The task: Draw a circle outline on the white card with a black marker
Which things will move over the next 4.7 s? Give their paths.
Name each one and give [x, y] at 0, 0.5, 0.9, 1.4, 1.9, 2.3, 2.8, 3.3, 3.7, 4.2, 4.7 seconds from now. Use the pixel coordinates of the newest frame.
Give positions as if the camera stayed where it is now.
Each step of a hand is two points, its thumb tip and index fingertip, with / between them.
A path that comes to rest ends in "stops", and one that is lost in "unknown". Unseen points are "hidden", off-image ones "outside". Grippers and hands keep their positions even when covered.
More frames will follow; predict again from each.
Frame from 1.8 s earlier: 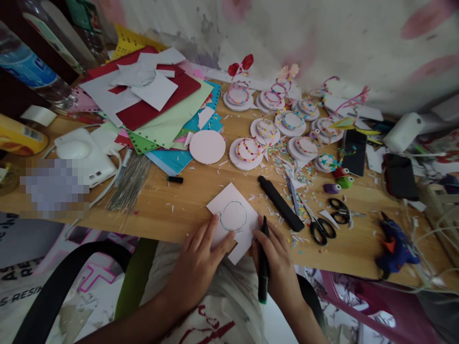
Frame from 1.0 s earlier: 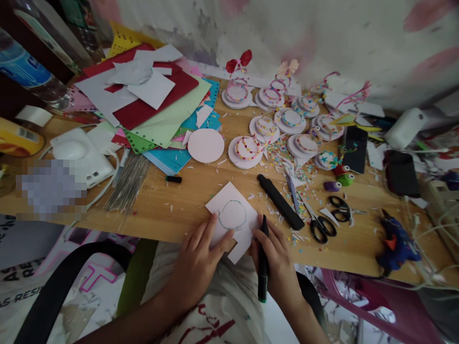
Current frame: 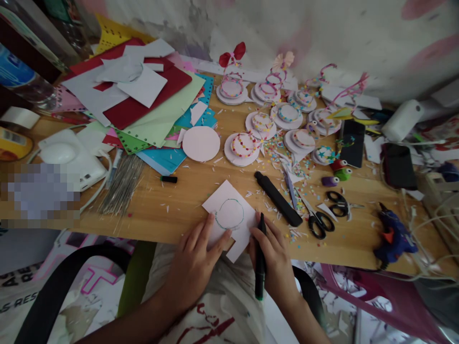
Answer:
black marker: [260, 257] [281, 242] [253, 238] [251, 241] [250, 242] [260, 234] [253, 237] [259, 235] [264, 220] [274, 219] [273, 223]
right hand: [252, 241]/[248, 232] [250, 221]/[250, 215] [228, 224]/[228, 221] [228, 227]/[225, 222] [228, 228]/[224, 223] [233, 223]/[231, 218] [228, 229]/[226, 223] [233, 233]/[229, 229] [243, 219]/[243, 216] [256, 210]/[254, 209] [253, 213]/[252, 211]

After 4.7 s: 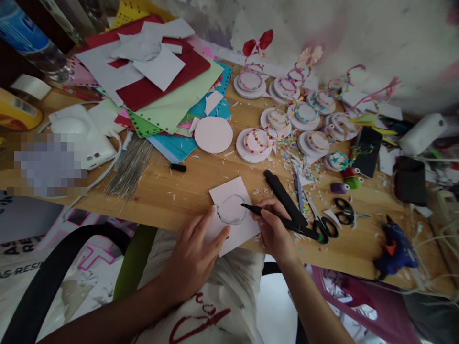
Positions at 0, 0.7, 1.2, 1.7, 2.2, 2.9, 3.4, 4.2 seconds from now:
black marker: [281, 222] [280, 221] [279, 223] [267, 225] [259, 225] [281, 222] [301, 226] [257, 230]
white paper template scrap: [217, 226] [217, 224] [216, 223] [216, 224] [214, 224] [215, 224] [190, 215] [165, 184]
left hand: [212, 244]/[229, 229] [207, 242]/[228, 229] [207, 241]/[228, 228] [207, 242]/[228, 228] [209, 241]/[229, 227] [208, 241]/[228, 228] [190, 230]/[210, 214] [178, 200]/[185, 183]
right hand: [261, 210]/[260, 208] [260, 210]/[259, 208] [255, 212]/[255, 210] [239, 216]/[241, 214] [232, 221]/[233, 220] [252, 220]/[252, 221] [269, 204]/[271, 202] [233, 213]/[235, 211]

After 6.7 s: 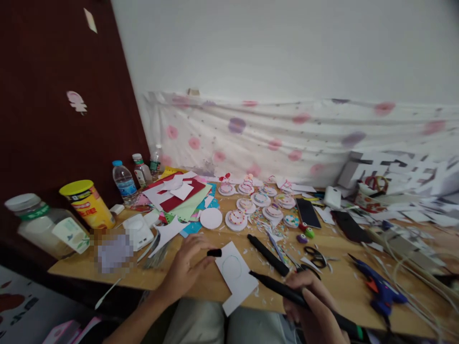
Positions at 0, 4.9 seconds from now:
black marker: [305, 304] [296, 244]
white oval earbud case: [133, 224] [185, 249]
left hand: [211, 255]/[214, 249] [186, 243]/[184, 232]
right hand: [308, 285]/[293, 292] [274, 262]/[276, 255]

